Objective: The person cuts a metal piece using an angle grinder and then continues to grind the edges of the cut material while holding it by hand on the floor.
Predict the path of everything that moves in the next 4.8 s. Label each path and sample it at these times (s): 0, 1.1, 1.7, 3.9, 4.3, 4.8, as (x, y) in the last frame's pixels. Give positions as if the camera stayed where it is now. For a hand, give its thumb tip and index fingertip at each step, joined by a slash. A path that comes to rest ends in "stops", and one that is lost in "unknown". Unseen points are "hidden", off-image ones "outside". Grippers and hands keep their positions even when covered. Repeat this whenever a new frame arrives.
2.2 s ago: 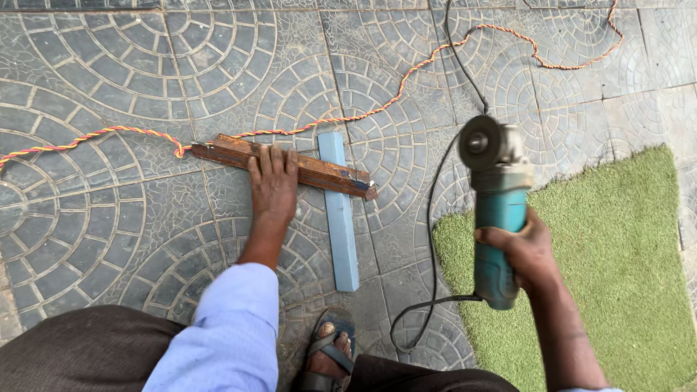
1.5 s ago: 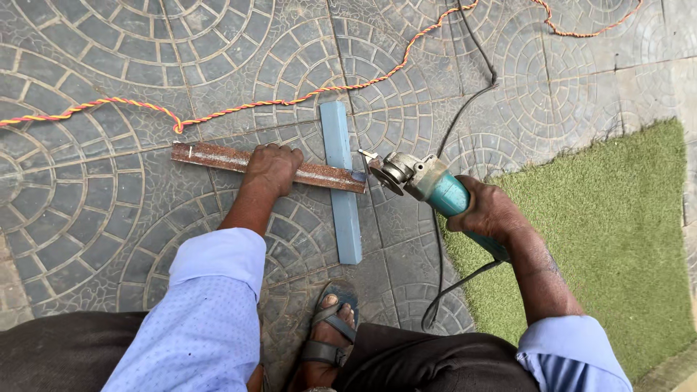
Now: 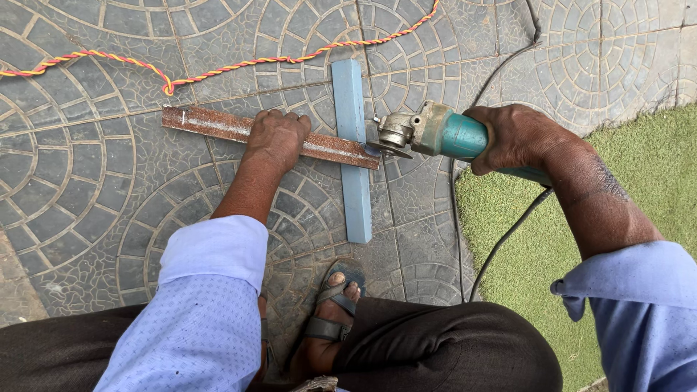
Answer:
teal angle grinder: (457, 136) (450, 135) (442, 134) hidden (443, 127) (444, 138)
rusty angle iron bar: (272, 136) (268, 137) (268, 134) (257, 119) (249, 122) (261, 129)
left hand: (286, 143)/(297, 130) (282, 143)/(293, 129) (282, 139)/(291, 126) (272, 129)/(275, 117) (272, 123)/(276, 117) (286, 130)/(290, 123)
right hand: (480, 178)/(463, 120) (473, 175)/(456, 120) (465, 176)/(449, 116) (379, 133)/(376, 76) (464, 170)/(454, 113) (463, 175)/(453, 123)

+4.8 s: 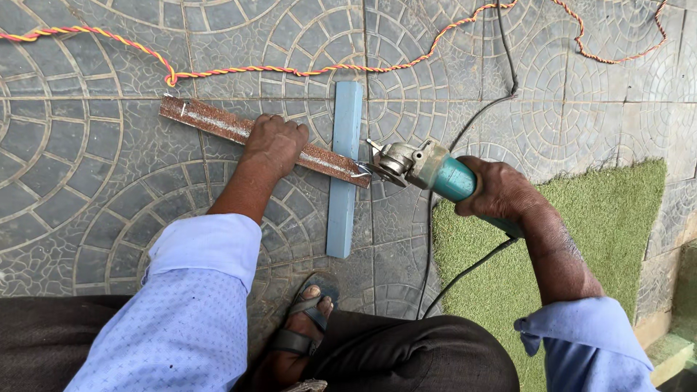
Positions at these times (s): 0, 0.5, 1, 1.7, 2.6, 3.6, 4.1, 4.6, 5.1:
teal angle grinder: (446, 179) (445, 171) (444, 171) (447, 175) (443, 174) (440, 174) (435, 172) (435, 174) (430, 177)
right hand: (461, 215)/(454, 166) (462, 207)/(454, 155) (460, 207)/(451, 155) (465, 210)/(456, 158) (459, 212)/(451, 158) (458, 213)/(449, 159) (454, 211)/(444, 157) (452, 213)/(443, 159) (445, 214)/(440, 160)

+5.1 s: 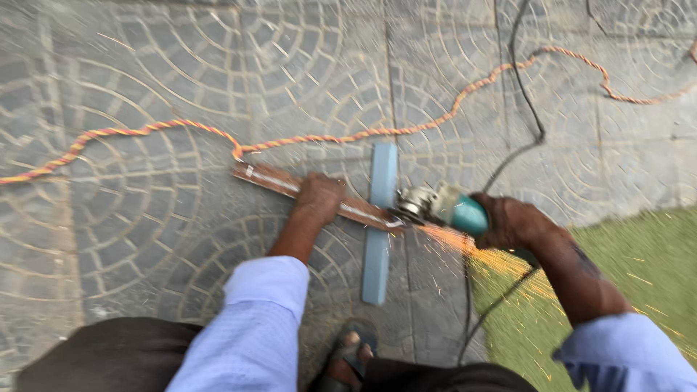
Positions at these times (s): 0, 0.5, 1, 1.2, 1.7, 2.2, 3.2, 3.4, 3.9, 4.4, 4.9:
teal angle grinder: (462, 213) (447, 213) (436, 215) (447, 220) (467, 219) (468, 219) (475, 223) (474, 222) (466, 218) (474, 224) (473, 221)
left hand: (333, 194)/(336, 189) (315, 199)/(321, 186) (306, 204)/(312, 187) (318, 204)/(323, 195) (334, 210)/(341, 197) stops
right hand: (482, 247)/(471, 197) (461, 238)/(454, 195) (445, 239)/(444, 198) (464, 250)/(457, 204) (485, 255)/(475, 207) (488, 256)/(476, 207) (494, 257)/(481, 207) (493, 257)/(480, 206) (485, 254)/(475, 205) (492, 259)/(481, 210) (492, 258)/(481, 208)

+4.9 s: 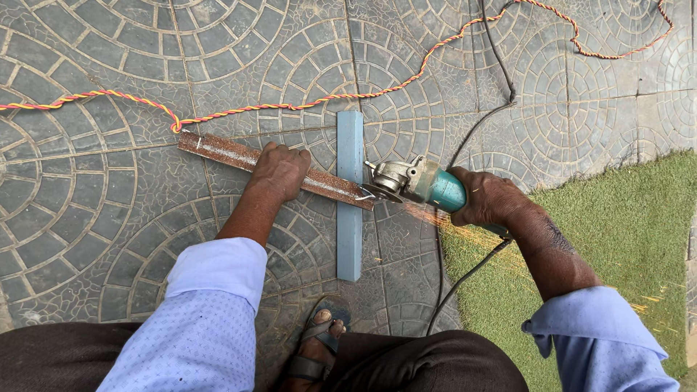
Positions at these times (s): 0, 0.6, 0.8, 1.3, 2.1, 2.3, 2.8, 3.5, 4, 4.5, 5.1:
teal angle grinder: (441, 189) (439, 190) (438, 189) (436, 189) (430, 190) (439, 195) (455, 197) (442, 198) (440, 196) (438, 195) (445, 198)
right hand: (459, 227)/(449, 175) (457, 225)/(448, 174) (456, 225)/(446, 175) (453, 225)/(444, 175) (446, 226)/(440, 178) (453, 229)/(444, 179) (464, 231)/(462, 184) (453, 233)/(447, 185) (451, 231)/(446, 179) (451, 230)/(446, 178) (457, 233)/(450, 185)

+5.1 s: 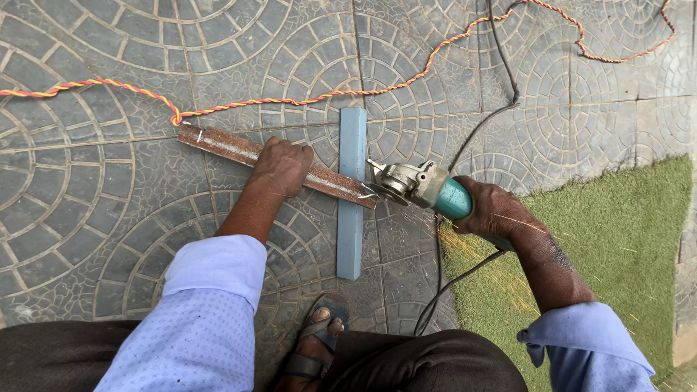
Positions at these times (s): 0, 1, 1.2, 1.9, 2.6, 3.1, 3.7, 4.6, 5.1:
right hand: (458, 233)/(452, 184) (449, 229)/(446, 178) (450, 229)/(445, 179) (449, 232)/(445, 180) (448, 233)/(444, 182) stops

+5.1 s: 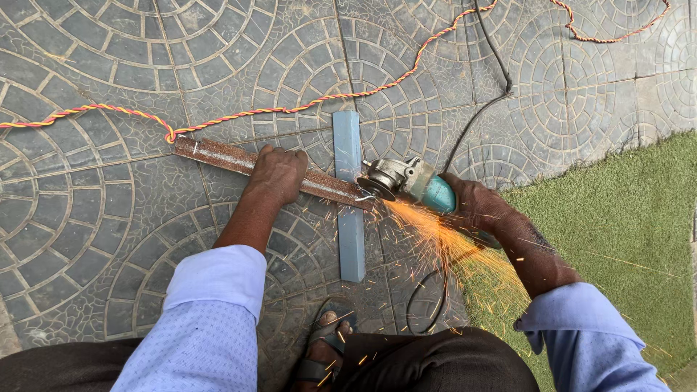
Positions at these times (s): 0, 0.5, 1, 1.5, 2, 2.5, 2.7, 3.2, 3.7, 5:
teal angle grinder: (433, 193) (435, 192) (439, 195) (437, 195) (424, 192) (431, 195) (434, 214) (447, 182) (457, 171) (561, 177)
rusty angle iron bar: (273, 173) (275, 174) (274, 173) (268, 173) (255, 170) (254, 169) (254, 170) (255, 156) (252, 155) (362, 217)
left hand: (288, 183)/(296, 166) (289, 182)/(296, 167) (288, 183)/(295, 166) (283, 179)/(289, 165) (278, 187)/(282, 167) (273, 190)/(278, 165) (269, 187)/(274, 164) (266, 175)/(269, 153) (263, 163)/(265, 150) (506, 205)/(479, 166)
right hand: (443, 226)/(438, 177) (444, 229)/(440, 178) (452, 232)/(446, 185) (450, 230)/(441, 179) (443, 227)/(435, 179) (445, 230)/(441, 183) (457, 241)/(446, 207) (457, 213)/(467, 168) (459, 206)/(479, 156) (606, 174)/(555, 137)

